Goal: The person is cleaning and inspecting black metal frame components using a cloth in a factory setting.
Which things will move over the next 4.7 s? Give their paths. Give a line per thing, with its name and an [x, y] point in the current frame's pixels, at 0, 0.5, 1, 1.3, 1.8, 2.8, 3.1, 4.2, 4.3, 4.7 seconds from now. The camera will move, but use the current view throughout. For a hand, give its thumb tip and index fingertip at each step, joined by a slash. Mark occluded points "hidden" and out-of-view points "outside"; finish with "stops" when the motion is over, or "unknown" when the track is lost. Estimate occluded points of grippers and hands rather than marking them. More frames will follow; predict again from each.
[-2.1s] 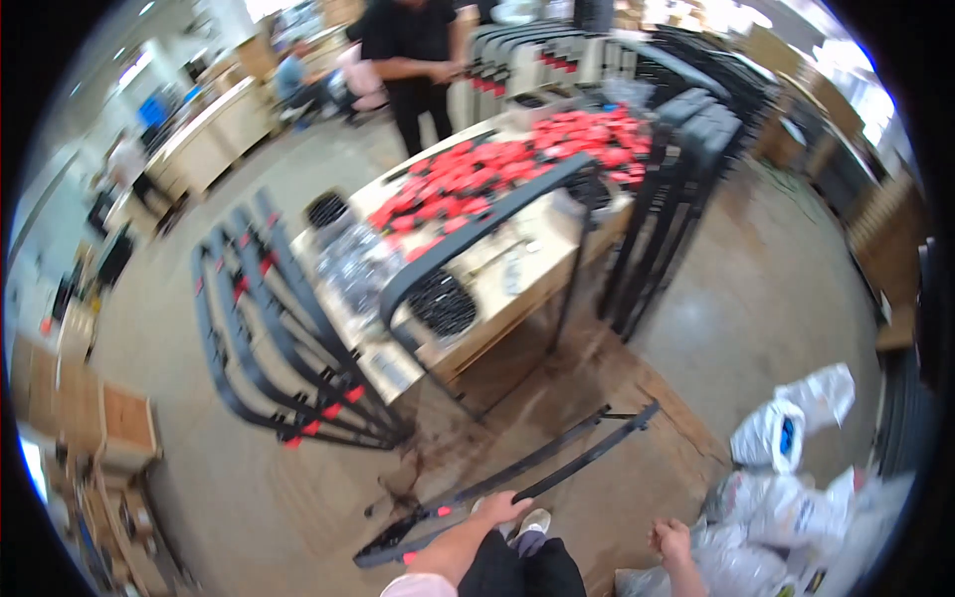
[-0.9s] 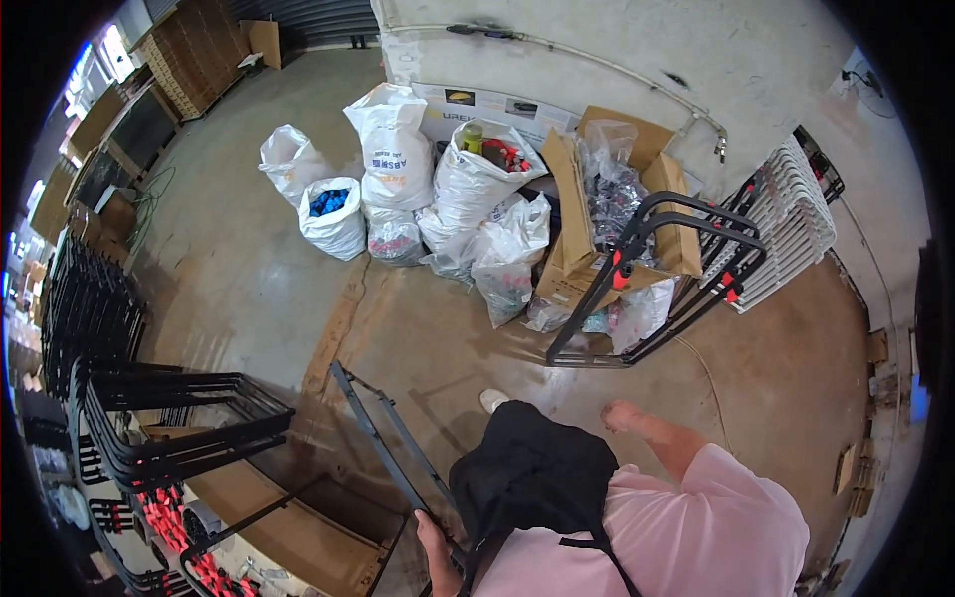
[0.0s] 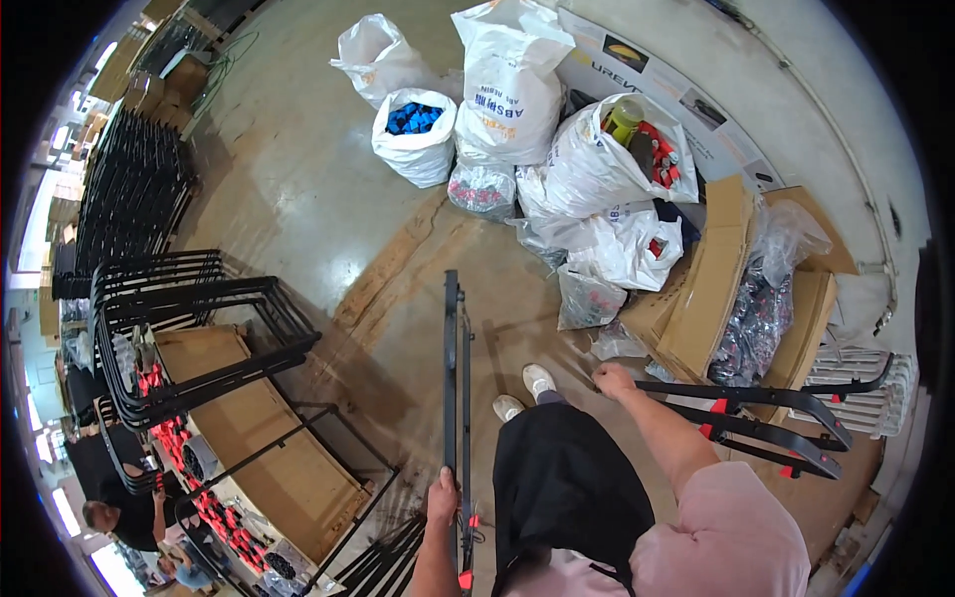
black metal U-frame with console and red clips: [455, 440] [482, 401] [486, 399] [492, 381] [510, 357] [513, 345] [517, 354] stops
left hand: [443, 469]/[456, 490] [473, 448]/[483, 468] [489, 441]/[495, 459] [496, 428]/[497, 441] [545, 406]/[537, 415] [568, 385]/[559, 392] [569, 400]/[561, 405] [566, 401]/[558, 405] stops
right hand: [592, 376]/[594, 375] [589, 297]/[589, 281] [576, 299]/[579, 302] [581, 305]/[586, 308] [586, 308]/[585, 309] [581, 275]/[579, 276] [586, 266]/[582, 267] [576, 296]/[579, 301] [584, 282]/[579, 289] [572, 300]/[575, 305]

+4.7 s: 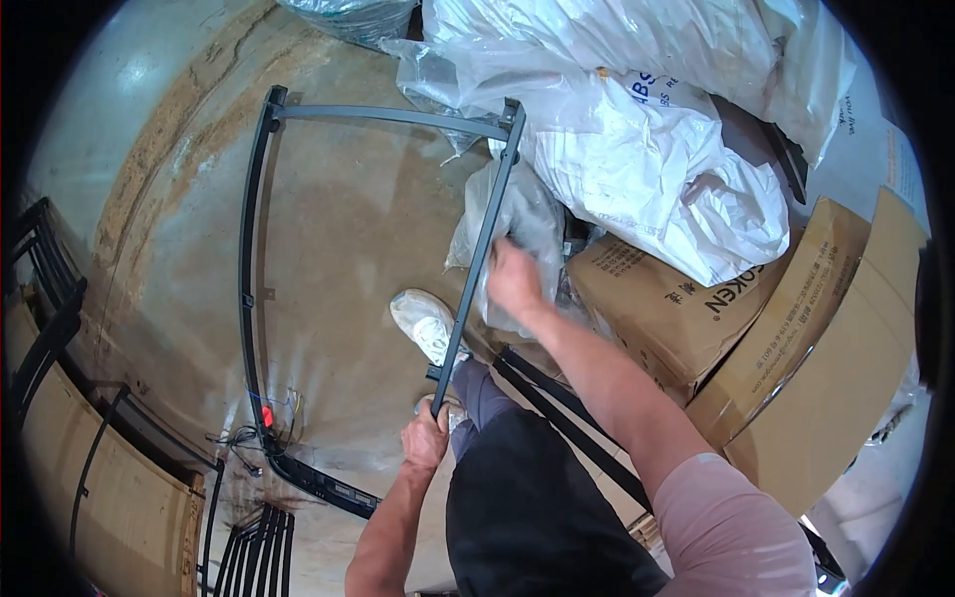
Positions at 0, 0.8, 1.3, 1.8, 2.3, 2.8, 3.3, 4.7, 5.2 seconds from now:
clear plastic bag of small black parts: [509, 236] [513, 223] [510, 234] [520, 220] [514, 236] [510, 215] [510, 231] [520, 217] [511, 213]
right hand: [500, 226]/[500, 233] [526, 189]/[514, 195] [490, 214]/[496, 212] [505, 173]/[495, 187] [494, 203]/[484, 199] [511, 154]/[502, 151] [489, 221]/[479, 218] [516, 173]/[502, 186] [536, 152]/[509, 167]

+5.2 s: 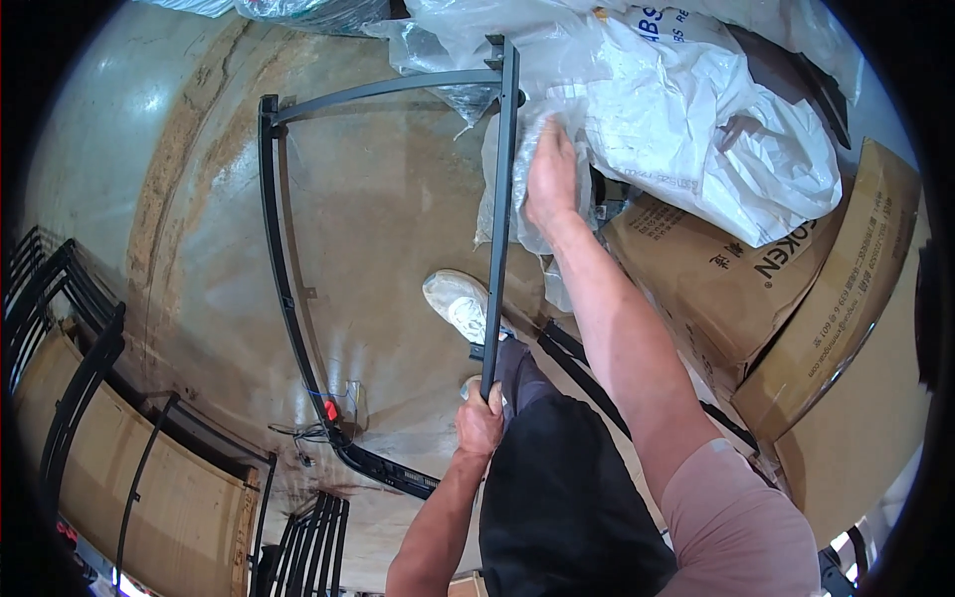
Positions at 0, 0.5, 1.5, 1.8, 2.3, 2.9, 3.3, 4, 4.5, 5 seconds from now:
black metal U-frame with console and red clips: [395, 279] [294, 369] outside outside outside outside outside outside outside hidden
clear plastic bag of small black parts: [533, 179] [547, 183] [499, 294] [499, 294] hidden hidden hidden hidden hidden hidden
left hand: [499, 384]/[486, 386] [336, 470]/[352, 482] outside outside outside outside outside outside outside outside
right hand: [545, 109]/[520, 129] [558, 193]/[562, 189] outside outside outside unknown

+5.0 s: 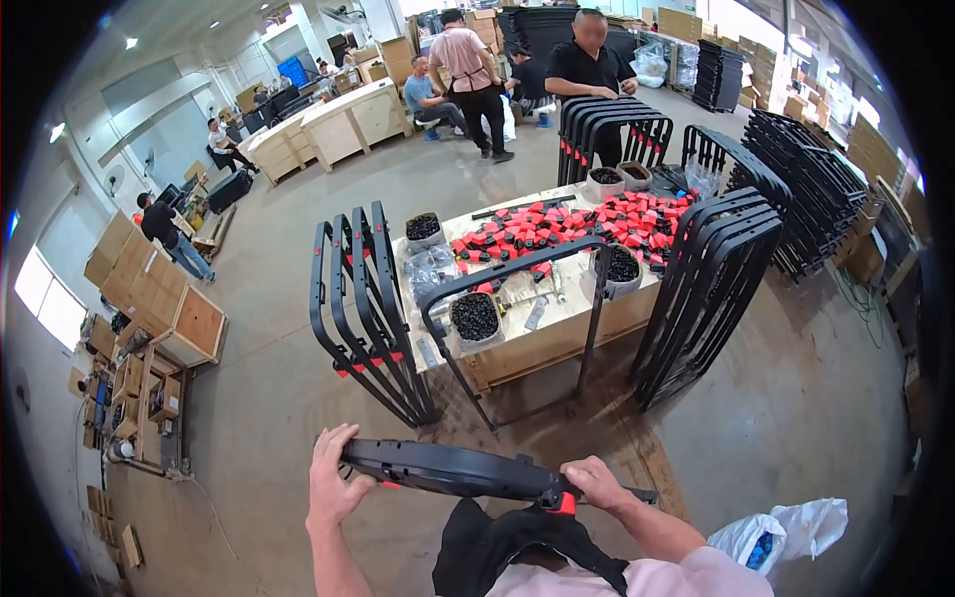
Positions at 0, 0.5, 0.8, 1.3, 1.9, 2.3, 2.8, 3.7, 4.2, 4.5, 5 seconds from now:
black metal U-frame with console and red clips: [477, 481] [477, 454] [488, 432] [528, 405] [574, 375] [592, 358] [569, 320] [893, 251] stops
left hand: [379, 480]/[350, 436] [434, 464]/[397, 445] [460, 441]/[427, 425] [485, 421]/[455, 401] [526, 391]/[498, 375] [572, 356]/[550, 337] [555, 307]/[539, 278] [727, 358]/[717, 350] [787, 349]/[777, 345] [834, 303]/[829, 301] [804, 304]/[796, 308]
right hand: [564, 475]/[573, 489] [577, 424]/[573, 448] [578, 404]/[573, 421] [589, 359]/[585, 362] [597, 329]/[595, 343] [641, 299]/[636, 313] [690, 399]/[688, 405] [775, 458]/[770, 462] [804, 430]/[799, 436] [818, 445]/[815, 446] [842, 396]/[840, 399]

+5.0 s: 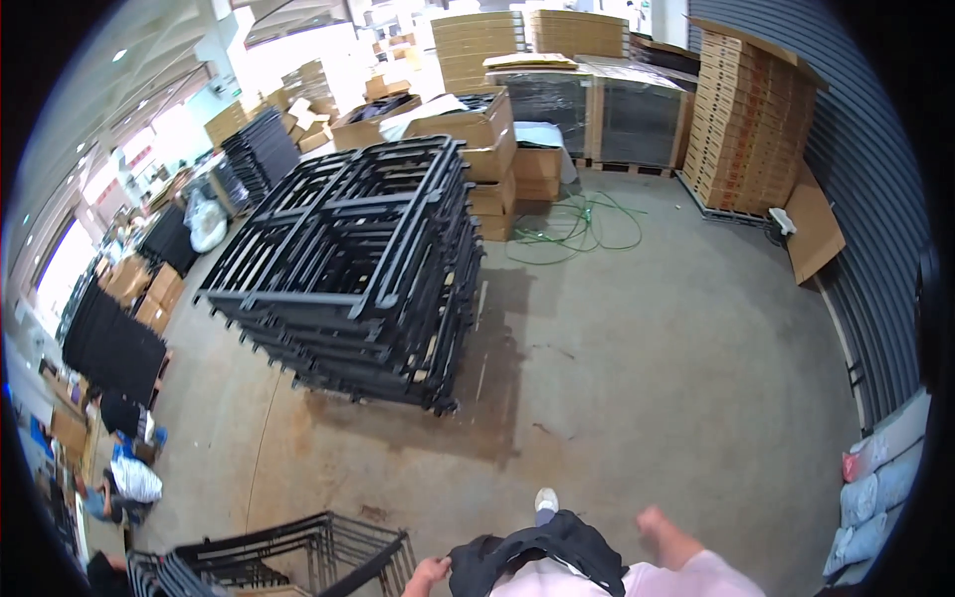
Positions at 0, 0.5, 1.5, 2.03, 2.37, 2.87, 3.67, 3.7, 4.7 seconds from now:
white foam wiping sheet: [425, 115] [425, 115] [450, 114] [439, 126] [430, 85] [510, 236] [577, 537] [567, 548] outside
left hand: [465, 557]/[460, 562] [491, 416]/[482, 421] [505, 300]/[505, 312] [552, 283]/[557, 295] [562, 281]/[563, 294] [546, 214]/[530, 223] [646, 482]/[646, 494] [654, 488]/[654, 495] outside
right hand: [645, 530]/[646, 530] [602, 332]/[603, 333] [473, 119]/[469, 110] [463, 117]/[463, 116] [451, 86]/[441, 81] [538, 206]/[531, 209] [573, 550]/[570, 565] [562, 569]/[558, 582] outside

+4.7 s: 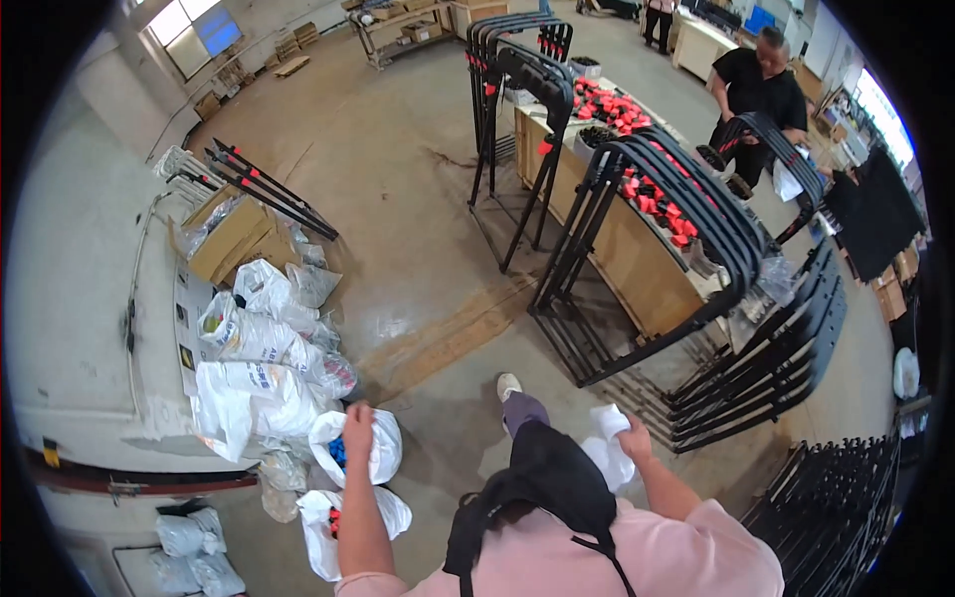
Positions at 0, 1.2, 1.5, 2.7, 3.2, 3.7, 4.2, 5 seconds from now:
black metal U-frame with console and red clips: [519, 142] [511, 113] [483, 107] [441, 119] [448, 124] [454, 138] [456, 149] [438, 150]
white foam wiping sheet: [609, 448] [464, 339] [457, 315] [469, 146] [467, 139] [475, 180] [461, 232] [467, 188]
left hand: [365, 412]/[367, 411] [565, 136]/[575, 124] [507, 138]/[518, 129] [408, 74]/[424, 65] [438, 114]/[436, 108] [427, 103]/[432, 97] [427, 104]/[429, 102] [413, 105]/[423, 103]
right hand: [616, 432]/[622, 417] [464, 344]/[478, 348] [465, 325]/[484, 335] [481, 172]/[469, 183] [490, 163]/[480, 173] [505, 201]/[496, 208] [480, 254]/[473, 261] [464, 198]/[461, 207]

